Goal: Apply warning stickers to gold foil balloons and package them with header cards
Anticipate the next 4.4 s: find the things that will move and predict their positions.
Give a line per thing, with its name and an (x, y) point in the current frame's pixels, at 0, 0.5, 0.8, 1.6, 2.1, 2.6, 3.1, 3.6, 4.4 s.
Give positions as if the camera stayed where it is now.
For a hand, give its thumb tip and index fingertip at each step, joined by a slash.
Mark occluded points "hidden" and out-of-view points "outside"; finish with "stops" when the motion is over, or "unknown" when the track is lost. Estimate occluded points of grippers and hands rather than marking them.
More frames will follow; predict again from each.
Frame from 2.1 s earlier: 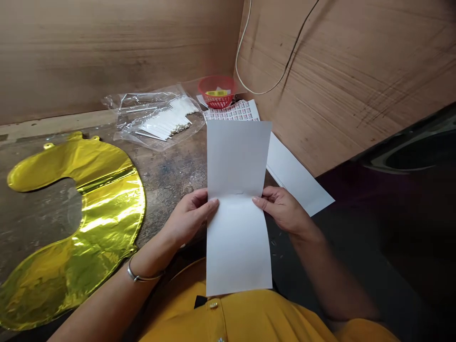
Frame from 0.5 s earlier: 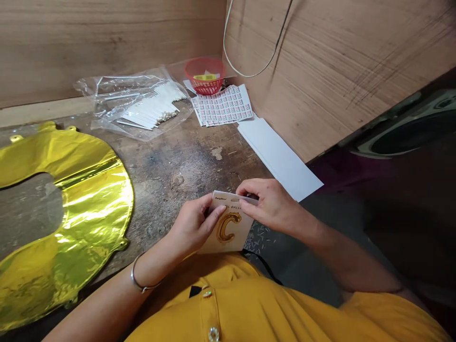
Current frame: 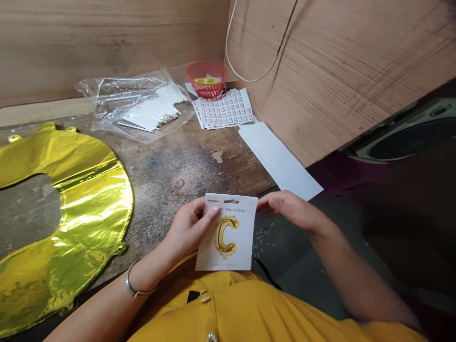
white header card with gold C: (227, 233) (228, 156) stops
white header card with gold C: (279, 160) (279, 160) (279, 160) (284, 153) (247, 203) (242, 209) (252, 243) (244, 243) (243, 249)
left hand: (223, 210)/(222, 214) (232, 177)/(234, 159) (232, 177)/(233, 162) (257, 167)/(248, 155) (239, 196)/(236, 188) (225, 202)/(224, 191) (221, 205)/(225, 200) (228, 202)/(224, 211) (235, 220)/(224, 232)
right hand: (254, 206)/(252, 218) (237, 145)/(237, 145) (271, 157)/(277, 147) (295, 162)/(289, 162) (260, 189)/(257, 189) (255, 190)/(249, 187) (245, 194)/(245, 194) (250, 199)/(253, 205) (253, 223)/(256, 225)

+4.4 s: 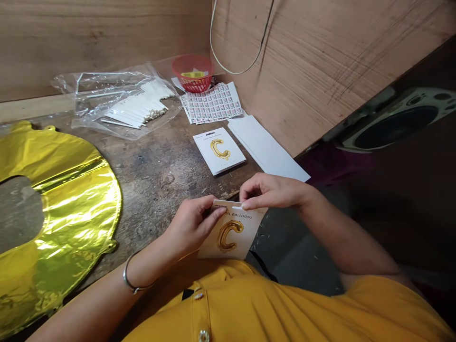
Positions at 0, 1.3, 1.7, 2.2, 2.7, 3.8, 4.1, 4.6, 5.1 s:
white header card with gold C: (229, 233) (220, 150) stops
white header card with gold C: (266, 149) (266, 149) (266, 149) (263, 147) (266, 139) (209, 240) (215, 236) (210, 246) (215, 241)
left hand: (225, 209)/(215, 222) (217, 159)/(218, 146) (218, 161)/(217, 151) (218, 161)/(218, 151) (241, 154)/(236, 142) (190, 195)/(191, 195) (189, 206)/(202, 205) (203, 200)/(197, 213) (214, 211)/(217, 211)
right hand: (242, 211)/(246, 213) (224, 143)/(226, 140) (254, 146)/(259, 133) (265, 158)/(267, 153) (281, 157)/(277, 139) (228, 186)/(224, 187) (218, 190)/(214, 185) (222, 196)/(224, 201) (230, 199)/(224, 202)

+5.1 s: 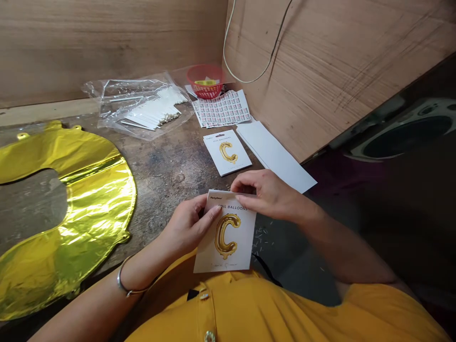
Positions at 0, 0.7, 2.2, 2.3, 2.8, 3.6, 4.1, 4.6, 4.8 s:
white header card with gold C: (226, 233) (223, 223) (227, 151) stops
white header card with gold C: (274, 156) (274, 156) (274, 156) (271, 152) (270, 152) (222, 163) (207, 197) (212, 237) (221, 232)
left hand: (223, 208)/(225, 208) (218, 203)/(220, 206) (226, 163)/(225, 151) (226, 163)/(225, 151) (226, 163)/(226, 151) (231, 172)/(230, 173) (209, 192)/(212, 194) (203, 197)/(201, 200) (208, 202)/(211, 200)
right hand: (239, 197)/(233, 200) (260, 214)/(263, 220) (274, 160)/(273, 156) (275, 158)/(274, 158) (270, 165)/(276, 156) (238, 198)/(247, 162) (231, 186)/(226, 182) (244, 182)/(236, 183) (228, 190)/(230, 193)

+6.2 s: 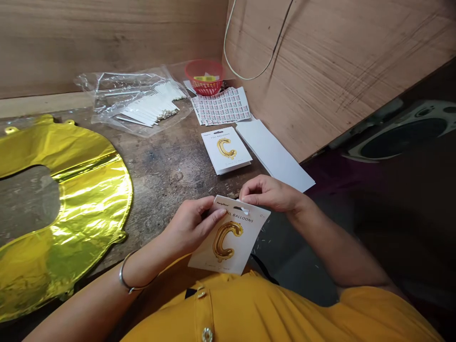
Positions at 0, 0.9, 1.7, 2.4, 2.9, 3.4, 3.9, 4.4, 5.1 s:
white header card with gold C: (228, 237) (226, 150) stops
white header card with gold C: (274, 155) (274, 155) (274, 155) (262, 150) (217, 188) (213, 237) (221, 228) (219, 229) (220, 221)
left hand: (226, 210)/(225, 216) (225, 158)/(225, 144) (229, 163)/(226, 148) (256, 165)/(250, 151) (207, 190)/(209, 185) (197, 195)/(195, 200) (203, 192)/(204, 194) (213, 206)/(213, 207) (213, 200)/(216, 200)
right hand: (241, 200)/(244, 204) (233, 142)/(234, 147) (264, 164)/(273, 152) (260, 178)/(255, 149) (229, 180)/(227, 185) (234, 191)/(233, 194) (225, 189)/(226, 194) (229, 189)/(222, 184) (245, 211)/(243, 212)

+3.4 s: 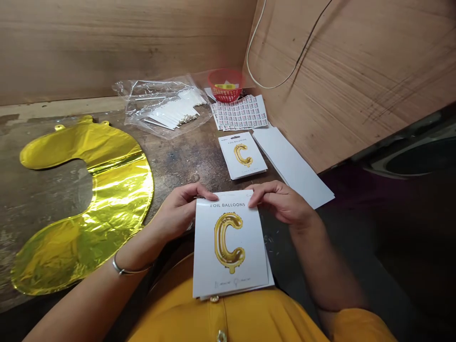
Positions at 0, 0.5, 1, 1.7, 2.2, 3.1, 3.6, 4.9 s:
white header card with gold C: (230, 241) (238, 234) (236, 234) (236, 226) (241, 157) (245, 153) stops
white header card with gold C: (291, 166) (291, 166) (291, 166) (291, 166) (291, 166) (291, 166) (302, 154) (297, 157)
left hand: (217, 199)/(213, 202) (223, 196)/(222, 198) (230, 210)/(228, 212) (231, 205)/(231, 204) (252, 234)/(259, 220) (249, 173)/(249, 155) (249, 172)/(248, 155) (248, 173)/(244, 155)
right hand: (253, 198)/(251, 200) (244, 195)/(243, 200) (247, 195)/(240, 190) (261, 218)/(258, 220) (249, 143)/(250, 148) (282, 177)/(293, 163) (286, 170)/(287, 171) (297, 170)/(292, 163)

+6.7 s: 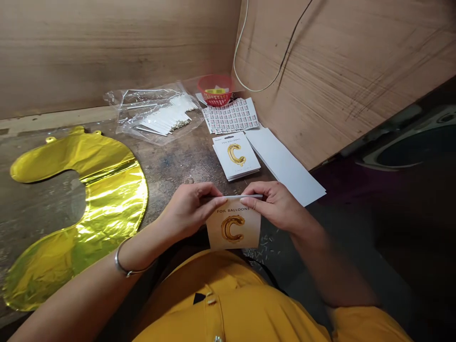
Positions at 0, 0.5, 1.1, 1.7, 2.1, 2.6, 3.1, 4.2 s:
white header card with gold C: (234, 225) (235, 238) (232, 237) (240, 241) (240, 239) (242, 169) (235, 156) (237, 156)
white header card with gold C: (284, 165) (284, 165) (284, 165) (284, 165) (284, 165) (284, 165) (284, 165) (281, 153)
left hand: (226, 201)/(222, 205) (220, 198)/(217, 211) (229, 212)/(225, 220) (237, 218)/(235, 224) (237, 217)/(233, 223) (212, 159)/(211, 163) (234, 164)/(234, 149) (236, 164)/(233, 144)
right hand: (241, 198)/(242, 205) (246, 196)/(244, 209) (246, 207)/(242, 210) (251, 217)/(245, 217) (261, 213)/(259, 216) (251, 156)/(250, 158) (239, 146)/(243, 144) (284, 168)/(280, 165)

